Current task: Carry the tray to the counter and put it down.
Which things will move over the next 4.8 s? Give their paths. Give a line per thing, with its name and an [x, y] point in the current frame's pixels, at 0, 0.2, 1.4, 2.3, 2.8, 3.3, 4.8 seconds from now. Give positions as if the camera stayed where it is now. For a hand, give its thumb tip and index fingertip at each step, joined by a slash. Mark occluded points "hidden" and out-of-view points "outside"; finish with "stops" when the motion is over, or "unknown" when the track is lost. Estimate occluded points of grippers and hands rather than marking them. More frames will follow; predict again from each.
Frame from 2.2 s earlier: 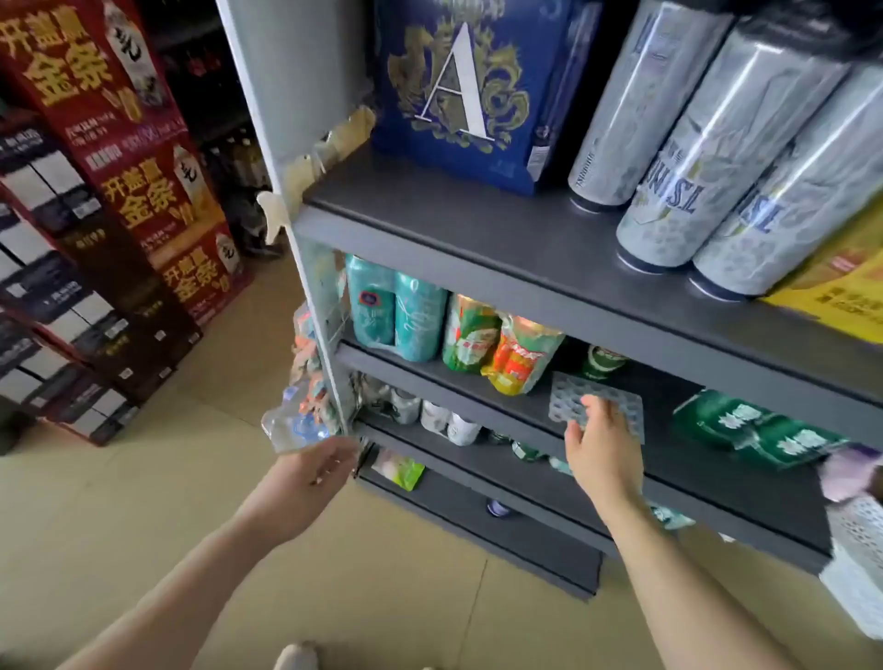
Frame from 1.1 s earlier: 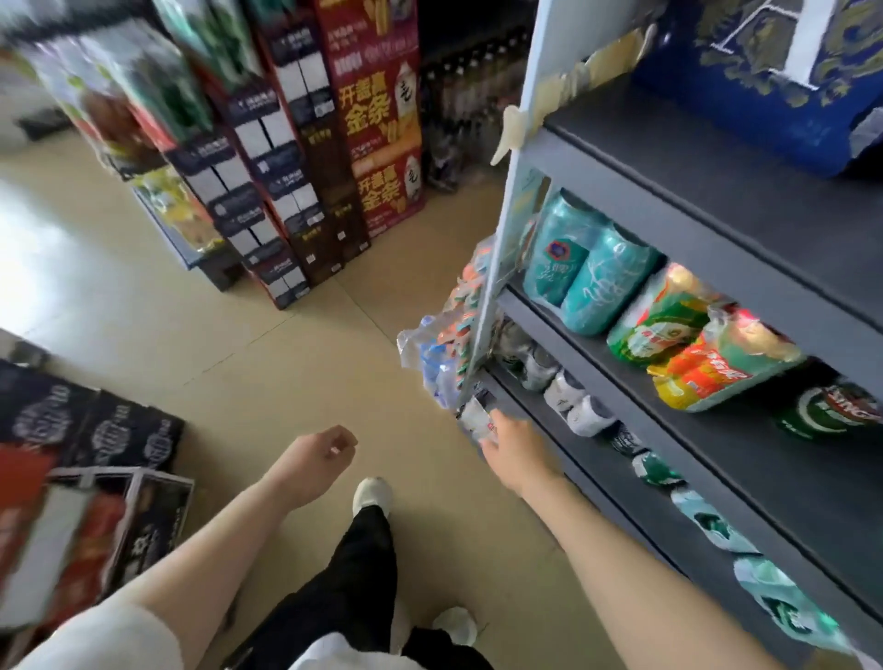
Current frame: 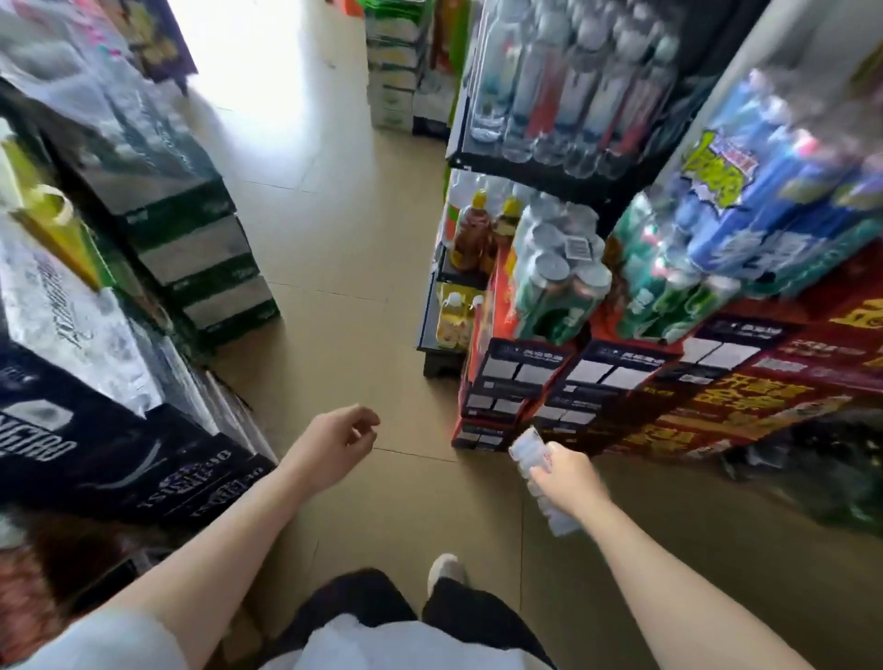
transparent plastic tray with holes: [542, 479] [471, 361] [309, 49] outside outside outside outside
left hand: [370, 432]/[377, 423] [336, 361]/[339, 356] [240, 59]/[241, 64] outside outside outside outside
right hand: [538, 463]/[541, 472] [468, 351]/[476, 355] [310, 49]/[313, 39] outside outside outside outside

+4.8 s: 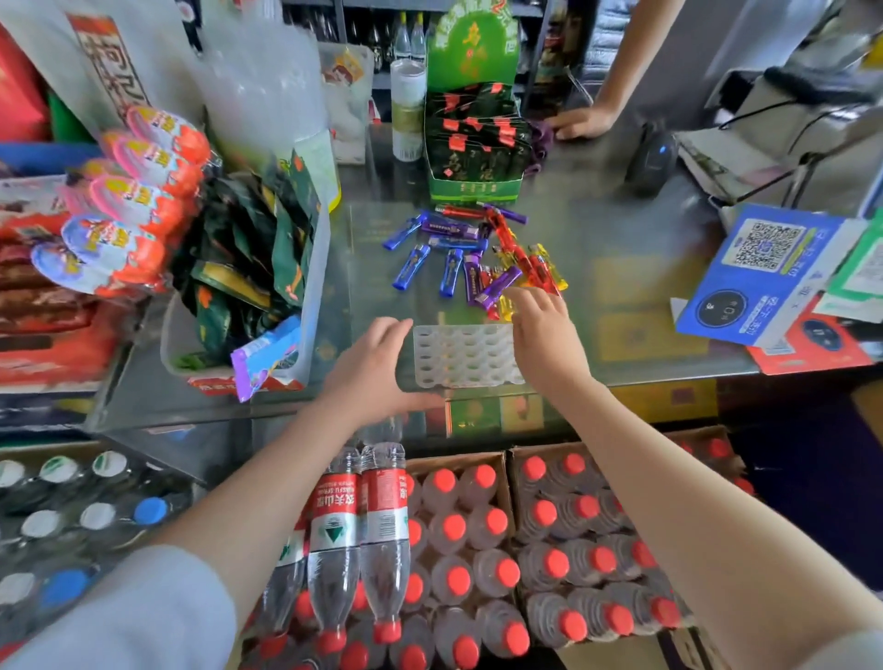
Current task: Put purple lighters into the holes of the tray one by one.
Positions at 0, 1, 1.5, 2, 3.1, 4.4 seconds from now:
purple lighter: [497, 287] [451, 316] [423, 326] [418, 296] stops
purple lighter: [472, 279] [472, 279] [472, 279] [472, 279] [474, 292] [418, 333]
left hand: [447, 397]/[411, 313] [454, 402]/[420, 336] [443, 399]/[425, 340] [442, 399]/[419, 339] [440, 394]/[410, 338] [446, 387]/[414, 331]
right hand: [526, 319]/[507, 286] [445, 316]/[443, 317] [422, 330]/[420, 328] [474, 321]/[442, 300] [466, 310]/[471, 300] [425, 349]/[428, 335]

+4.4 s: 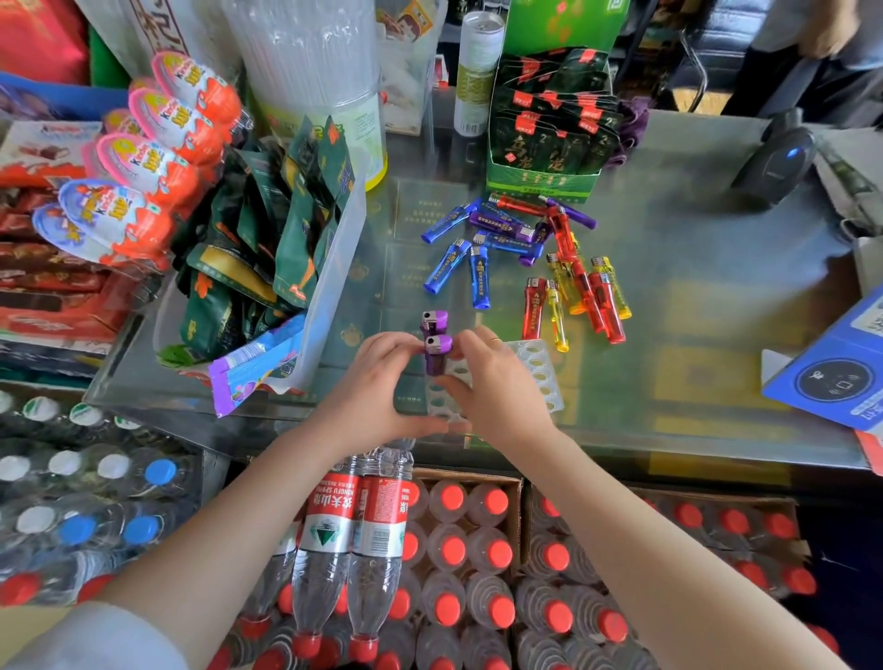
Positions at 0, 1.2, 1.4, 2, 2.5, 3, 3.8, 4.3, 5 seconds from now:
transparent plastic tray with holes: [494, 381] [497, 360] [497, 361] [485, 367] [494, 362] [494, 362] [496, 358] [496, 357] [478, 364]
purple lighter: [436, 355] [444, 315] stops
purple lighter: [499, 225] [484, 226] [486, 242] [488, 318] [454, 342] [450, 341] [454, 329] stops
purple lighter: [535, 243] [535, 243] [535, 243] [535, 243] [535, 243] [535, 243] [534, 230] [519, 263] [499, 322]
left hand: [457, 425]/[436, 345] [454, 396]/[441, 325] stops
right hand: [445, 370]/[450, 353] [492, 237]/[506, 225] [494, 249]/[505, 238] [483, 319]/[483, 299] [455, 348]/[462, 352] [441, 363]/[460, 351] [531, 248]/[546, 231] [534, 282]/[524, 283] [480, 348]/[474, 336]

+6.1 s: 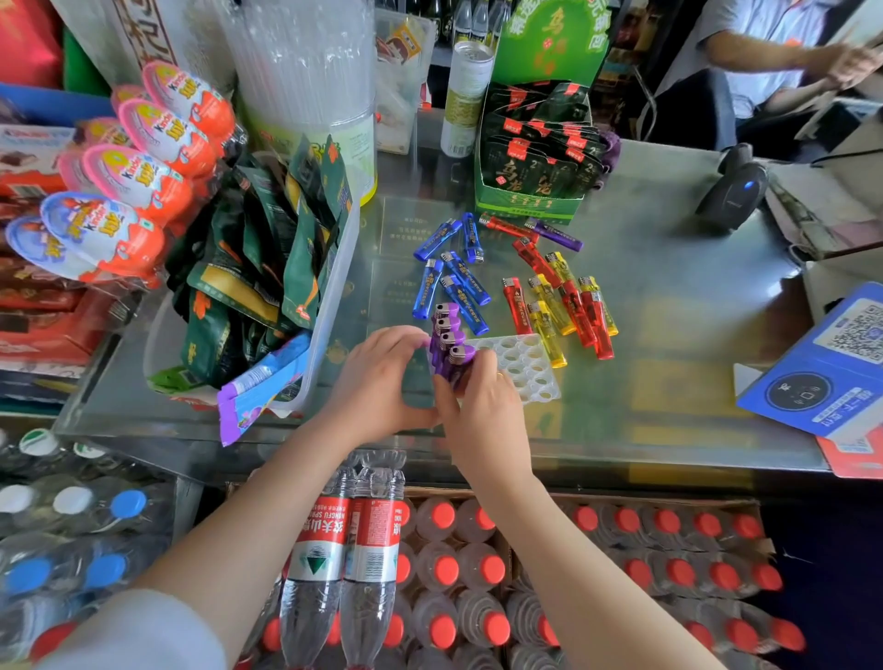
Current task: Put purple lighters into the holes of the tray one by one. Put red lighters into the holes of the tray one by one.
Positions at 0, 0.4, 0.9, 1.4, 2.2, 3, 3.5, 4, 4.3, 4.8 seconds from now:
transparent plastic tray with holes: [502, 369] [488, 371] [517, 362] [519, 361] [513, 362] [516, 362] [510, 369] [512, 378] [506, 386] [500, 388]
purple lighter: [555, 235] [555, 235] [548, 228] [549, 216] [484, 386] [469, 383] [463, 390] stops
red lighter: [517, 307] [517, 307] [517, 307] [517, 307] [517, 307] [517, 307] [517, 307] [511, 292] [509, 324] [494, 338]
left hand: [445, 411]/[431, 341] [456, 409]/[443, 339] [477, 394]/[463, 330] [476, 395]/[467, 323] [476, 413]/[445, 344] [473, 409]/[446, 340] [473, 405]/[445, 338] [467, 413]/[443, 344] stops
right hand: [437, 366]/[459, 376] [496, 350]/[502, 334] [575, 237]/[558, 223] [552, 226]/[555, 219] [477, 396]/[480, 380] [466, 393]/[469, 381] [546, 297]/[533, 290] [503, 299]/[506, 295] [491, 338]/[502, 325] [472, 350]/[482, 335]

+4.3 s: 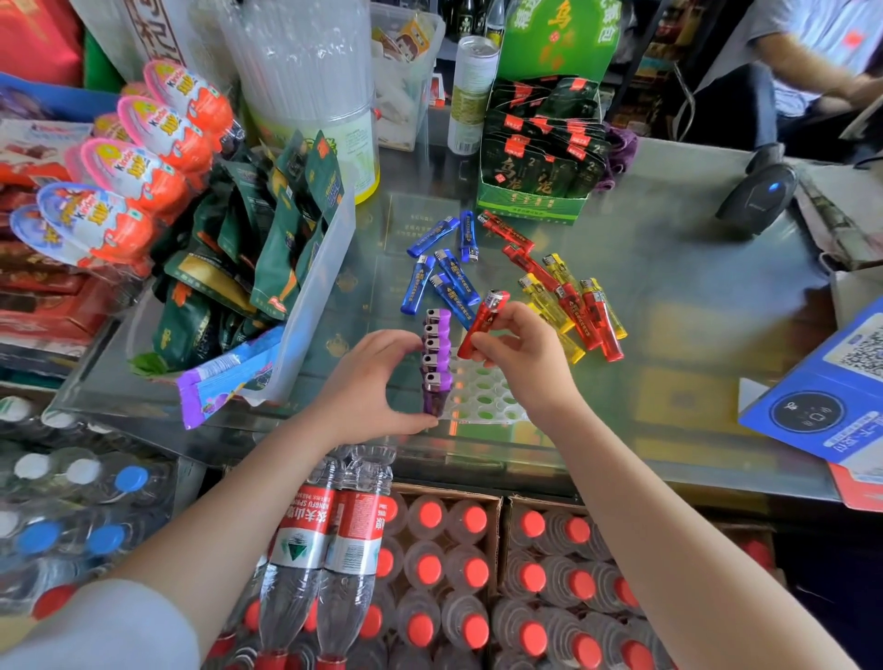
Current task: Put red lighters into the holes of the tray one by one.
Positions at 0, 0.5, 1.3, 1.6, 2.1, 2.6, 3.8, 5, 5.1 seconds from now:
red lighter: [483, 325] [463, 339] [471, 329] stops
red lighter: [603, 326] [603, 326] [603, 326] [598, 318] [579, 324] [513, 314] [466, 345] stops
red lighter: [579, 319] [579, 319] [579, 319] [579, 319] [579, 319] [579, 319] [579, 319] [548, 305] [531, 306]
right hand: [473, 338]/[481, 325] [453, 350]/[461, 335] [493, 342]/[503, 321] [598, 333]/[607, 316] [566, 329]/[580, 341] [508, 325]/[505, 328] [466, 349]/[466, 346] [553, 326]/[554, 313] [526, 336]/[526, 323]

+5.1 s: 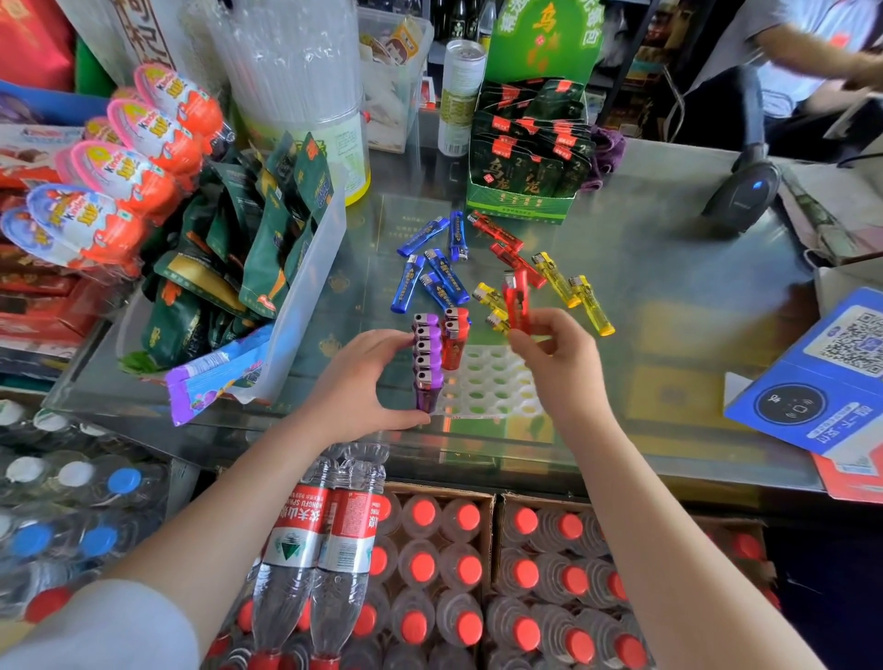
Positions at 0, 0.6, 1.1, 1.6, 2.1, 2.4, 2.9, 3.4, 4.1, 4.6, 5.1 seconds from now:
red lighter: [517, 303] [464, 350] [451, 361] [453, 355] stops
red lighter: [515, 260] [515, 260] [515, 260] [515, 260] [515, 260] [515, 260] [512, 259] [506, 271] [476, 365] [457, 372] [458, 373]
right hand: [514, 332]/[513, 320] [458, 366]/[461, 356] [451, 378]/[461, 369] [453, 381]/[469, 378] [548, 344]/[535, 328] [545, 341]/[535, 325] [526, 269]/[528, 260] [504, 292]/[507, 279] [460, 379]/[469, 374] [451, 383]/[465, 369] [504, 286]/[497, 298]

